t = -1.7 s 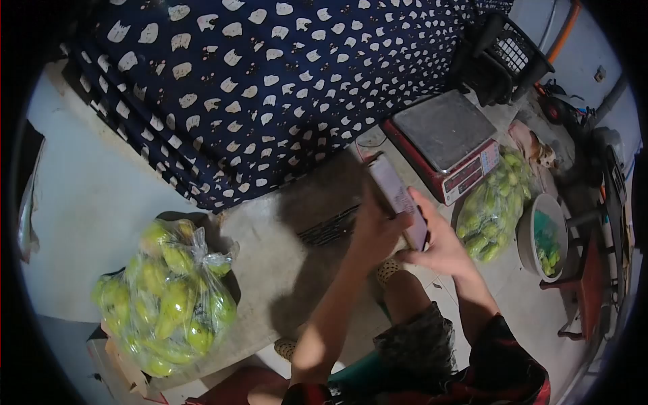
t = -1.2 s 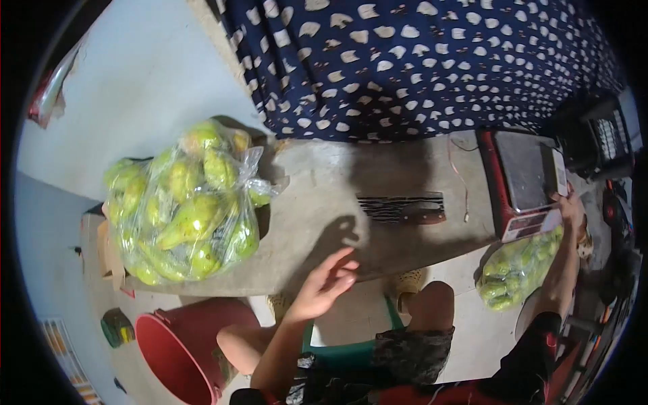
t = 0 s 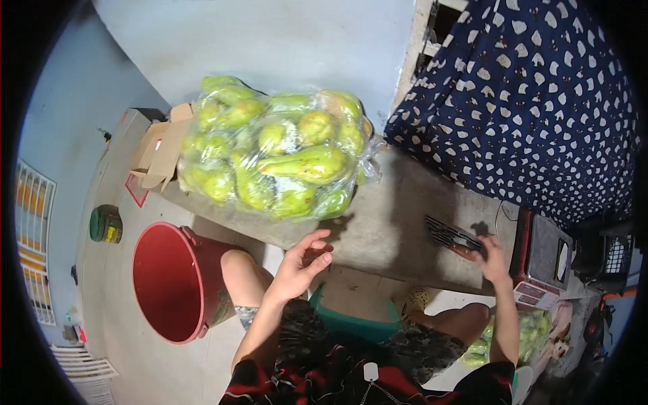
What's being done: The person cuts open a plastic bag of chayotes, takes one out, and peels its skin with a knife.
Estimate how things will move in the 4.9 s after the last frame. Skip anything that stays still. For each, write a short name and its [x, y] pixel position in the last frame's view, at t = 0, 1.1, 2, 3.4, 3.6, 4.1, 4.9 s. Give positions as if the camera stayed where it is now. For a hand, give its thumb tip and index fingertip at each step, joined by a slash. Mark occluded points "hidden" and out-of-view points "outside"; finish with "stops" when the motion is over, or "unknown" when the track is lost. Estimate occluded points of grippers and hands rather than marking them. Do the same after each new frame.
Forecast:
cleaver with striped blade: [454, 238] [451, 235] [452, 240] [393, 212] [390, 224] [386, 230] [364, 173]
left hand: [330, 257]/[327, 235] [188, 317]/[181, 218] [277, 348]/[314, 265] [328, 174]/[326, 145] [353, 172]/[368, 152] [367, 161]/[373, 157] [386, 155]/[385, 154]
right hand: [477, 254]/[481, 240] [456, 252]/[455, 247] [453, 256]/[451, 249] [398, 217]/[405, 213] [394, 231]/[400, 229] [381, 249]/[389, 251] [356, 186]/[366, 181]

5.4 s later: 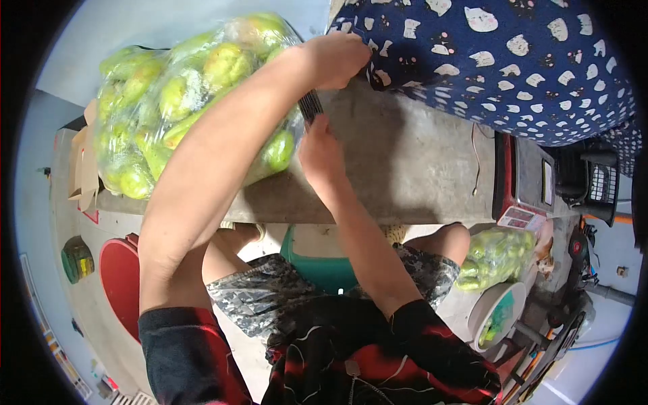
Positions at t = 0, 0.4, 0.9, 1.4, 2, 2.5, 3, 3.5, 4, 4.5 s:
cleaver with striped blade: [311, 107] [308, 100] [314, 105] [353, 124] [374, 122] [430, 149] [388, 158] [354, 115] [367, 139] [333, 160]
clear plastic bag of chayotes: [197, 106] [196, 109] [199, 106] [206, 115] [203, 116] [203, 116] [216, 112] [223, 108] [220, 105] [201, 109]
knotted scrap of clear plastic: hidden hidden hidden [331, 20] [321, 181] [341, 174] [355, 169] stops
left hand: [342, 71]/[348, 69] [339, 68]/[344, 65] [345, 67]/[347, 66] [324, 7]/[314, 8] [311, 147]/[322, 142] [356, 232]/[382, 206] [310, 88]/[310, 80] [308, 101]/[320, 97] [325, 142]/[328, 140] [299, 177]/[304, 171]
right hand: [306, 129]/[316, 124] [304, 122]/[313, 118] [315, 132]/[320, 129] [343, 138]/[355, 135] [366, 143]/[371, 151] [427, 170]/[429, 182] [394, 162]/[394, 181] [358, 109]/[364, 123] [374, 144]/[379, 150] [339, 172]/[342, 197]

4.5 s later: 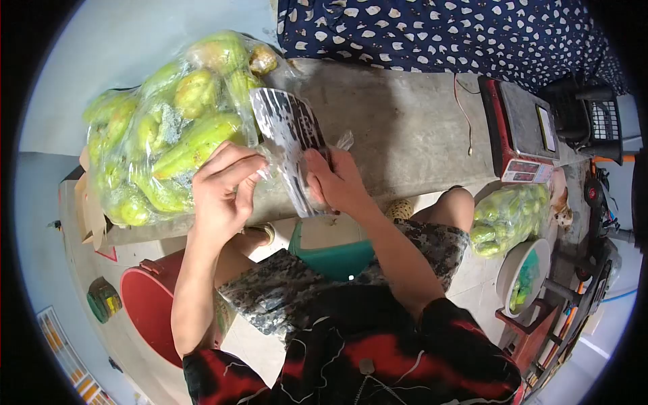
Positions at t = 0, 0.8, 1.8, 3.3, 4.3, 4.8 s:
cleaver with striped blade: [296, 147] [356, 213] [418, 222] [368, 247] [367, 263] [417, 224]
green chayote: [279, 112] [279, 112] [283, 111] [349, 222] [352, 244] [333, 225]
left hand: [256, 170]/[260, 163] [300, 283]/[303, 280] [299, 112]/[298, 102] [361, 245]/[351, 207] [357, 256]/[351, 225] [320, 216]/[341, 198]
right hand: [303, 157]/[314, 181] [369, 221]/[375, 235] [422, 244]/[427, 254] [389, 266]/[394, 266] [386, 280]/[395, 277] [417, 248]/[424, 244]

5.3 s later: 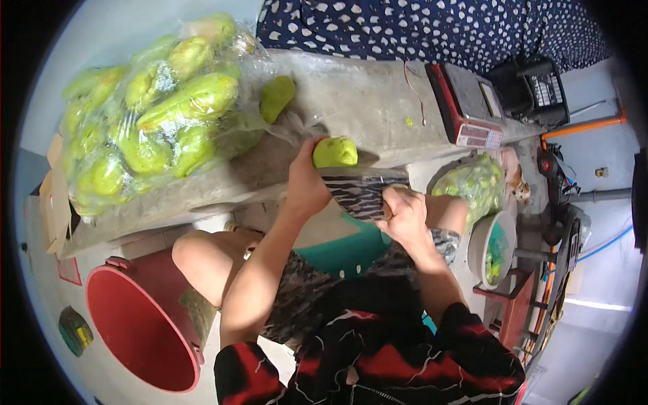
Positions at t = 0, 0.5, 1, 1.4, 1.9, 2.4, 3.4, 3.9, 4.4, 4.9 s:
cleaver with striped blade: [364, 194] [355, 185] [364, 185] [394, 168] [380, 181] [335, 193] [391, 164] [388, 171] [336, 191] [313, 191]
green chayote: [335, 155] [344, 145] [348, 146] [346, 147] [327, 153] [337, 150] [333, 148] [297, 152] [316, 150] [317, 149]
left hand: [349, 175]/[329, 139] [355, 161]/[337, 128] [360, 168]/[346, 133] [355, 172]/[337, 120] [345, 178]/[324, 133] [346, 162]/[328, 137] [346, 158]/[329, 119] [282, 127]/[305, 129] [297, 132]/[326, 140] [291, 135]/[325, 142]
right hand: [381, 214]/[390, 205] [375, 204]/[382, 194] [379, 202]/[388, 191] [397, 190]/[403, 192] [385, 205]/[392, 204] [363, 208]/[368, 203] [391, 187]/[396, 188] [385, 191]/[388, 193] [355, 206]/[360, 204] [337, 202]/[340, 200]

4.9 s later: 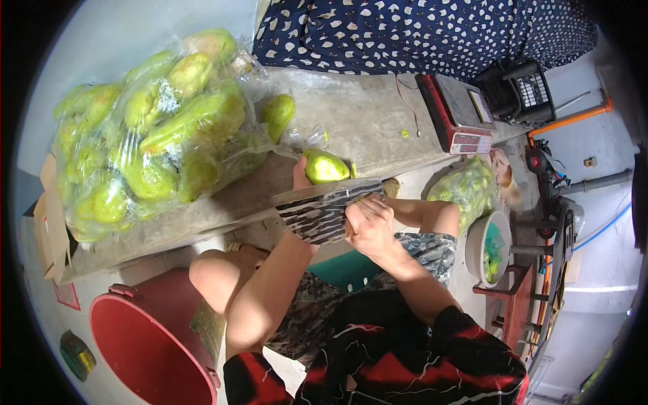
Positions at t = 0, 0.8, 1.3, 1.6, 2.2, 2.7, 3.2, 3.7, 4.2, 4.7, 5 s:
cleaver with striped blade: [327, 211] [363, 173] [343, 212] [372, 198] [369, 204] [369, 209] [363, 212] [371, 206] [393, 177] [347, 219] [348, 219]
green chayote: [326, 169] [326, 177] [333, 170] [333, 175] [337, 176] [348, 176] [354, 175] [354, 188] [355, 195] [338, 179] [338, 178]
left hand: [300, 156]/[334, 161] [303, 157]/[324, 156] [312, 158]/[342, 162] [311, 158]/[334, 156] [318, 159]/[340, 157] [335, 165]/[350, 162] [342, 173]/[355, 169] [342, 181]/[356, 171] [343, 174]/[357, 165] [315, 163]/[354, 171] [317, 163]/[352, 170]
right hand: [350, 219]/[354, 218] [374, 200]/[380, 198] [366, 219]/[371, 216] [386, 217]/[390, 211] [383, 223]/[391, 216] [387, 230]/[393, 222] [385, 227]/[393, 220] [386, 222]/[394, 214] [395, 197]/[400, 196] [370, 227]/[378, 227] [370, 226]/[377, 224]

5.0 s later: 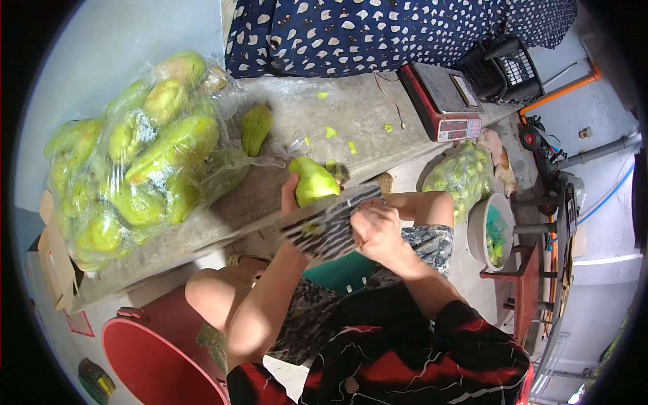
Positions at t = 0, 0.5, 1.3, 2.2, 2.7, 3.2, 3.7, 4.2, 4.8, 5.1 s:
cleaver with striped blade: [330, 224] [337, 226] [356, 213] [345, 216] [345, 209] [341, 228] [360, 207] [359, 212] [359, 212] [364, 197]
green chayote: [314, 184] [320, 185] [324, 194] [311, 186] [309, 191] [316, 188] [321, 199] [316, 197] [324, 200] [331, 205]
left hand: [292, 172]/[327, 175] [300, 175]/[327, 171] [313, 189]/[324, 165] [289, 177]/[318, 166] [284, 182]/[312, 170] [293, 183]/[325, 173] [301, 191]/[318, 168] [292, 185]/[319, 168] [301, 192]/[322, 171] [312, 197]/[333, 175]
right hand: [353, 228]/[360, 225] [363, 232]/[369, 229] [373, 228]/[381, 219] [367, 226]/[374, 224] [364, 222]/[367, 220] [362, 232]/[371, 229] [376, 227]/[385, 220] [375, 232]/[384, 224] [375, 228]/[385, 220] [375, 219]/[384, 213]

